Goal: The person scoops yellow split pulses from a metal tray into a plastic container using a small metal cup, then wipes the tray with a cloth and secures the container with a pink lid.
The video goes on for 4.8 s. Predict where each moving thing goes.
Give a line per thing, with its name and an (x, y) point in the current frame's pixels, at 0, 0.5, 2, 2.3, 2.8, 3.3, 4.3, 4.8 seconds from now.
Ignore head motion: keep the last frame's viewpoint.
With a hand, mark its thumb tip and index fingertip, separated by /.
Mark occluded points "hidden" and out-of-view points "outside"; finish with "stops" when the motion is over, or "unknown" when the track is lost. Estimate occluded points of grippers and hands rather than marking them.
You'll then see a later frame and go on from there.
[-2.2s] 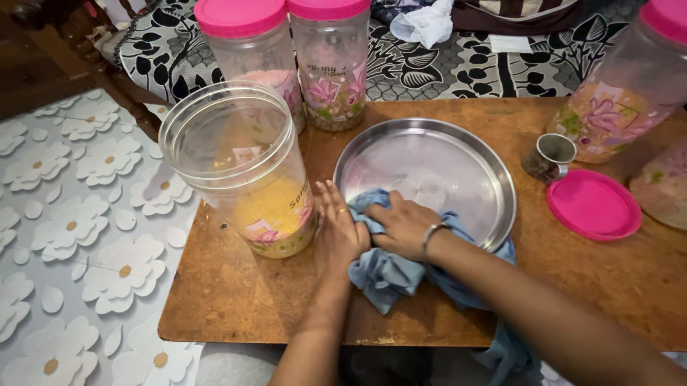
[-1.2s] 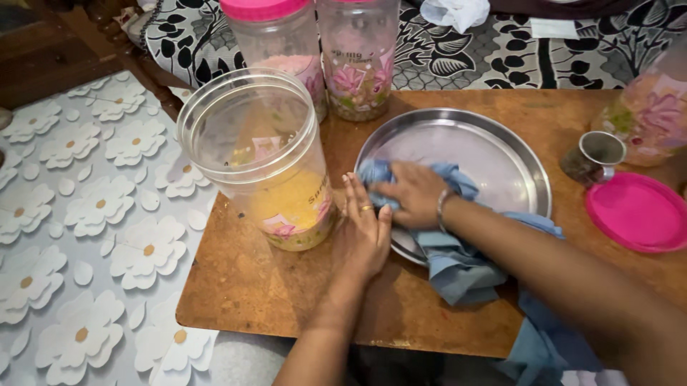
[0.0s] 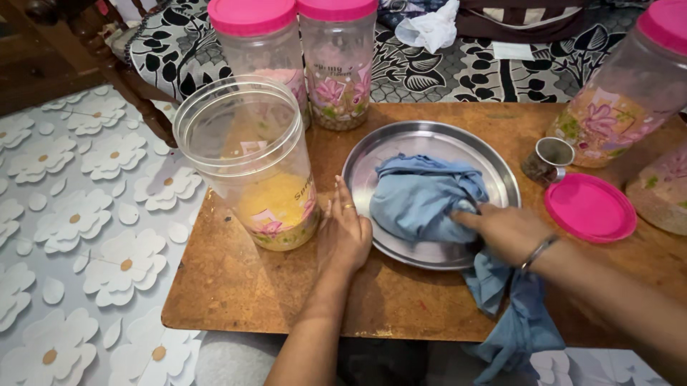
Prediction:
light blue cloth: (442, 209) (444, 218) (415, 226) (482, 113) (448, 150) (366, 182) (382, 148) (463, 181)
left hand: (361, 219)/(336, 180) (360, 218)/(336, 180) (360, 218)/(336, 181) (360, 218)/(336, 180) (360, 217)/(334, 183) (375, 205)/(333, 182) (397, 227)/(339, 182) (381, 213)/(340, 181)
right hand: (492, 238)/(454, 215) (418, 188)/(407, 154) (427, 250)/(430, 215) (482, 142)/(504, 90) (422, 182)/(445, 146) (386, 232)/(368, 189) (368, 189)/(379, 156) (441, 207)/(458, 177)

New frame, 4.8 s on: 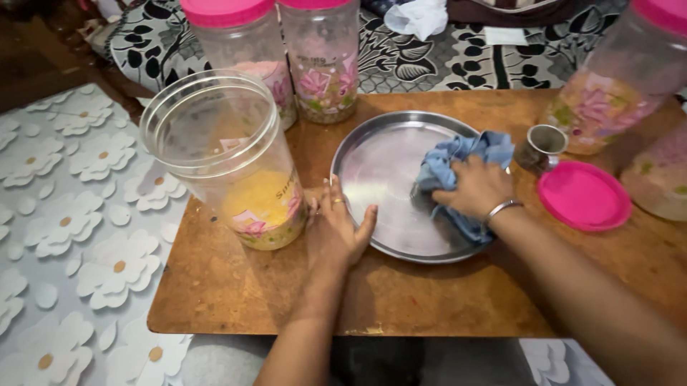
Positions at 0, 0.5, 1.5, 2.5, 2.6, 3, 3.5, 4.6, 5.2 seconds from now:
light blue cloth: (456, 172) (542, 200) outside (594, 220) (519, 209) (446, 179) (476, 176) (439, 170) (429, 170)
round pink plastic lid: (584, 195) (584, 195) (612, 186) (405, 184) (406, 190) (401, 192) (397, 178) (418, 214) (413, 208)
left hand: (373, 208)/(330, 176) (369, 214)/(333, 183) (606, 221)/(601, 215) (380, 196)/(374, 188) (383, 197)/(377, 185) (386, 197)/(383, 186) (392, 197)/(377, 179) (437, 236)/(370, 164) (435, 228)/(363, 161)
right hand: (435, 199)/(452, 168) (527, 220)/(540, 194) (686, 233)/outside (563, 258)/(646, 216) (495, 249)/(546, 198) (423, 190)/(452, 156) (455, 176)/(487, 152) (420, 198)/(414, 171) (414, 195)/(411, 171)

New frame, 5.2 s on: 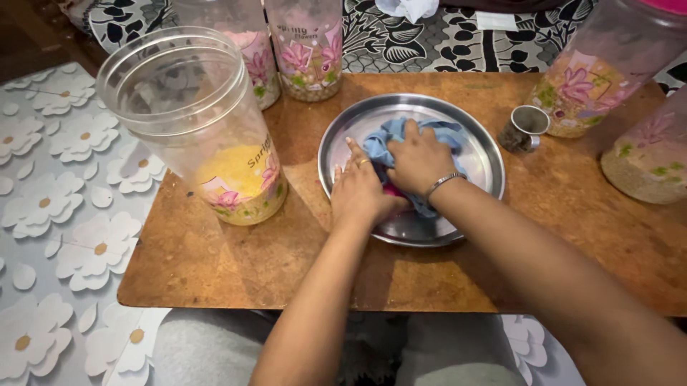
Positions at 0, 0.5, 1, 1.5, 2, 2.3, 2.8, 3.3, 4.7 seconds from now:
light blue cloth: (408, 148) (421, 193) (420, 159) (529, 184) (546, 212) (495, 193) stops
round pink plastic lid: (391, 187) (378, 157) (383, 154) (397, 175) (390, 161) (387, 129) (320, 53) (152, 63) (154, 78)
left hand: (411, 207)/(342, 138) (407, 209)/(343, 138) (411, 214)/(343, 138) (419, 213)/(344, 138) (416, 200)/(347, 133) (417, 189)/(321, 104) (363, 173)/(232, 52) (237, 138)/(90, 70) (235, 144)/(103, 82)
right hand: (393, 175)/(391, 151) (396, 179)/(412, 166) (404, 196)/(399, 174) (525, 197)/(534, 162) (512, 141)/(521, 125) (454, 108)/(398, 106) outside (161, 123)/(114, 44) (137, 134)/(107, 43)

